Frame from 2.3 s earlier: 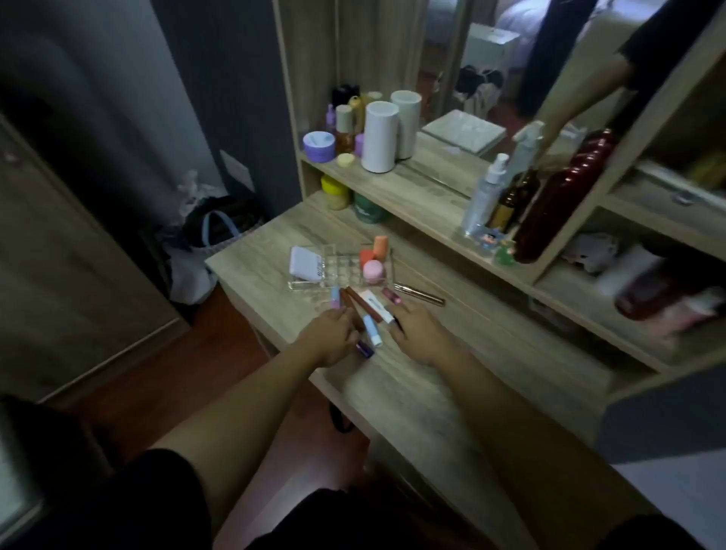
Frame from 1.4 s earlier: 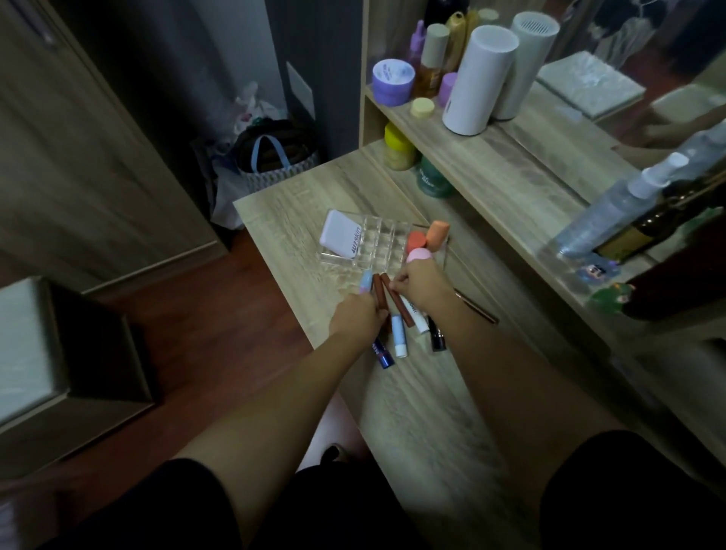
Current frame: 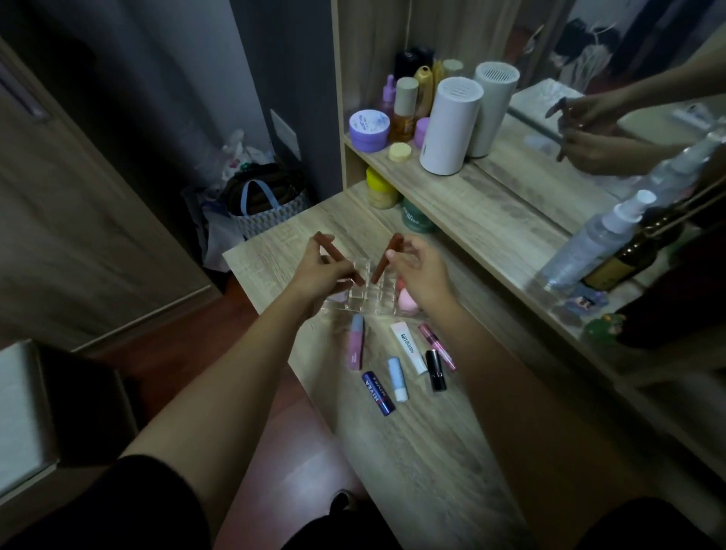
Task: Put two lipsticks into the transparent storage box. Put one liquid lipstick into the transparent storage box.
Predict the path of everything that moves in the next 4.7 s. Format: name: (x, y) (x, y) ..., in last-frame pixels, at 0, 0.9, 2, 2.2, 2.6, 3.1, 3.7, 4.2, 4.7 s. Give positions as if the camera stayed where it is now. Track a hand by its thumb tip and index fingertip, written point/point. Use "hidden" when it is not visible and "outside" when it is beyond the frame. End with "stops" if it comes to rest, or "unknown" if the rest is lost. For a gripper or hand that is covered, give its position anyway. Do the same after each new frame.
slim brown lipstick: (338, 257) (357, 256) stops
pink liquid lipstick with blue cap: (356, 341) (356, 341) (356, 341) (356, 341) (356, 341) (359, 333) (352, 277) (350, 268) (357, 271)
metallic lipstick with ornate silver top: (459, 339) (459, 339) (459, 339) (459, 339) (459, 339) (450, 327) (412, 264) (399, 253) (391, 258)
left hand: (352, 260)/(339, 242) (359, 265)/(357, 256) (363, 265)/(356, 245) (354, 280)/(344, 264) (360, 342)/(347, 335) (364, 337)/(350, 341) (356, 275)/(349, 262) (356, 267)/(348, 263) (361, 275)/(352, 269)
right hand: (390, 252)/(390, 240) (378, 265)/(379, 251) (400, 268)/(401, 251) (424, 283)/(423, 267) (453, 332)/(448, 317) (462, 334)/(457, 321) (406, 259)/(411, 241) (402, 257)/(407, 241) (390, 264)/(394, 249)

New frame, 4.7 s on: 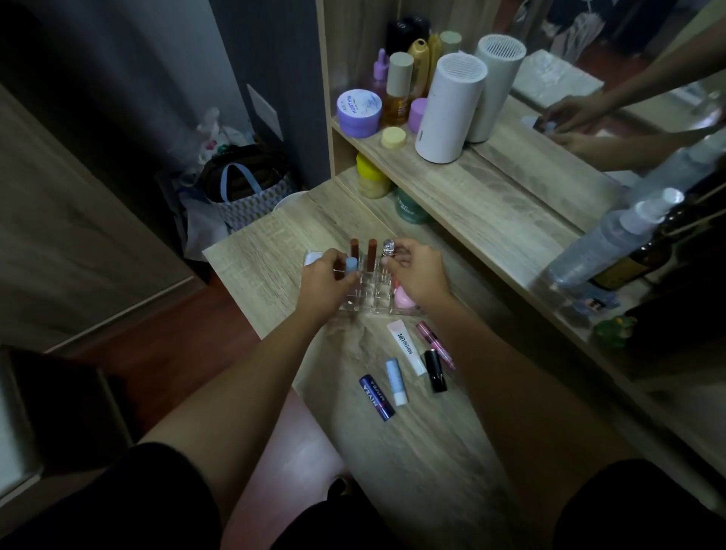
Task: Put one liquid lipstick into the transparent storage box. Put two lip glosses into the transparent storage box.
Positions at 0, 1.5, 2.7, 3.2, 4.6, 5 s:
white lip gloss squeeze tube: (407, 347) (407, 347) (408, 346) (393, 323) hidden (368, 271)
shiny pink lip gloss: (437, 345) (437, 345) (434, 342) (437, 330) (389, 274) (388, 272)
left hand: (355, 274)/(345, 267) (348, 276)/(332, 257) (405, 330)/(384, 332) (386, 316)/(383, 319) (374, 263)/(367, 253) (362, 297)/(362, 294)
right hand: (386, 262)/(389, 245) (413, 281)/(417, 258) (431, 339)/(431, 335) (432, 326)/(431, 312) (387, 289)/(391, 271) (398, 305)/(398, 298)

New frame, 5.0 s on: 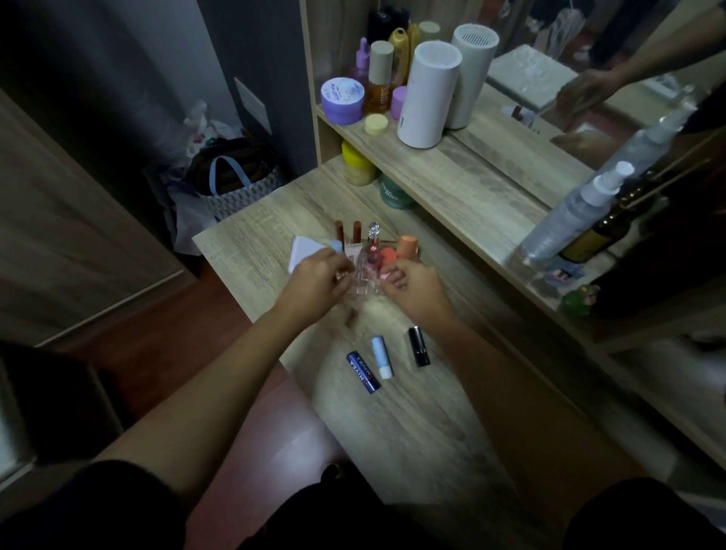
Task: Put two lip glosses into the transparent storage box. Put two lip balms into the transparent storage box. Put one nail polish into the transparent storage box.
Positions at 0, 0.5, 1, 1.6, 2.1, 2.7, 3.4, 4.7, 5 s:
dark blue Nivea lip balm: (363, 371) (366, 377) (335, 288) (333, 266) (332, 270) stops
light blue lip balm: (381, 357) (380, 360) (370, 292) (352, 265) (351, 268) (351, 275) stops
glossy black cosmetic tube: (419, 346) (419, 346) (419, 346) (419, 346) (419, 346) (419, 346) (414, 344) (371, 274) (371, 276)
left hand: (347, 275)/(347, 272) (364, 358)/(351, 359) (334, 283)/(328, 276) (336, 272)/(331, 261) (335, 276)/(331, 266) (332, 284)/(328, 268) (360, 349)/(352, 314) (362, 347)/(351, 312) (356, 338)/(347, 312)
right hand: (382, 284)/(382, 277) (377, 352)/(382, 339) (374, 293)/(379, 280) (348, 271)/(355, 255) (351, 273)/(357, 256) (356, 288)/(362, 270) (408, 330)/(412, 331) (368, 281)/(375, 263) (372, 284)/(377, 267)

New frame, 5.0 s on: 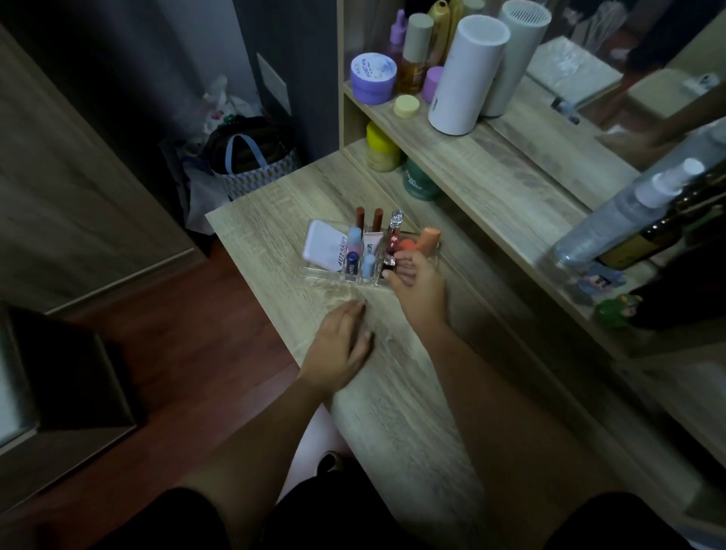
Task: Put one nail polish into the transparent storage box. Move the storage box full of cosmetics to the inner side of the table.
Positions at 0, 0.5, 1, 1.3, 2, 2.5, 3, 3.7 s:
slim brown lipstick: (360, 218) (360, 218) (360, 219) (362, 224) (444, 290) (530, 361) (555, 368) (556, 360)
slim brown lipstick: (377, 220) (377, 220) (377, 220) (380, 226) (461, 298) (548, 374) (571, 384) (573, 376)
pink liquid lipstick with blue cap: (354, 239) (354, 239) (354, 240) (355, 246) (427, 306) (505, 373) (530, 378) (532, 372)
metallic lipstick with ornate silver top: (395, 223) (395, 223) (395, 224) (397, 230) (479, 313) (565, 394) (587, 402) (588, 396)
white lip gloss squeeze tube: (372, 243) (372, 243) (371, 243) (373, 250) (443, 317) (519, 387) (541, 394) (546, 388)
shiny pink lip gloss: (392, 243) (392, 243) (393, 245) (394, 252) (465, 331) (542, 408) (562, 417) (564, 410)
dark blue Nivea lip balm: (352, 263) (352, 263) (352, 263) (352, 270) (414, 328) (487, 391) (508, 393) (510, 387)
light blue lip balm: (368, 265) (368, 265) (368, 266) (369, 273) (431, 339) (502, 406) (522, 410) (523, 403)
glossy black cosmetic tube: (388, 268) (386, 268) (386, 270) (387, 276) (448, 348) (517, 421) (535, 427) (539, 424)
transparent cosmetics storage box: (370, 257) (370, 257) (370, 259) (372, 265) (438, 331) (510, 402) (532, 407) (537, 404)
left hand: (368, 331)/(360, 303) (308, 276)/(292, 259) (316, 267)/(316, 240) (319, 272)/(319, 244) (378, 322)/(388, 290) (459, 370)/(467, 339) (475, 370)/(493, 342) (473, 373)/(474, 327)
right hand: (389, 276)/(396, 259) (401, 291)/(433, 265) (400, 290)/(434, 247) (398, 299)/(435, 257) (454, 378)/(521, 347) (522, 455)/(609, 446) (536, 461)/(626, 464) (534, 466)/(621, 475)

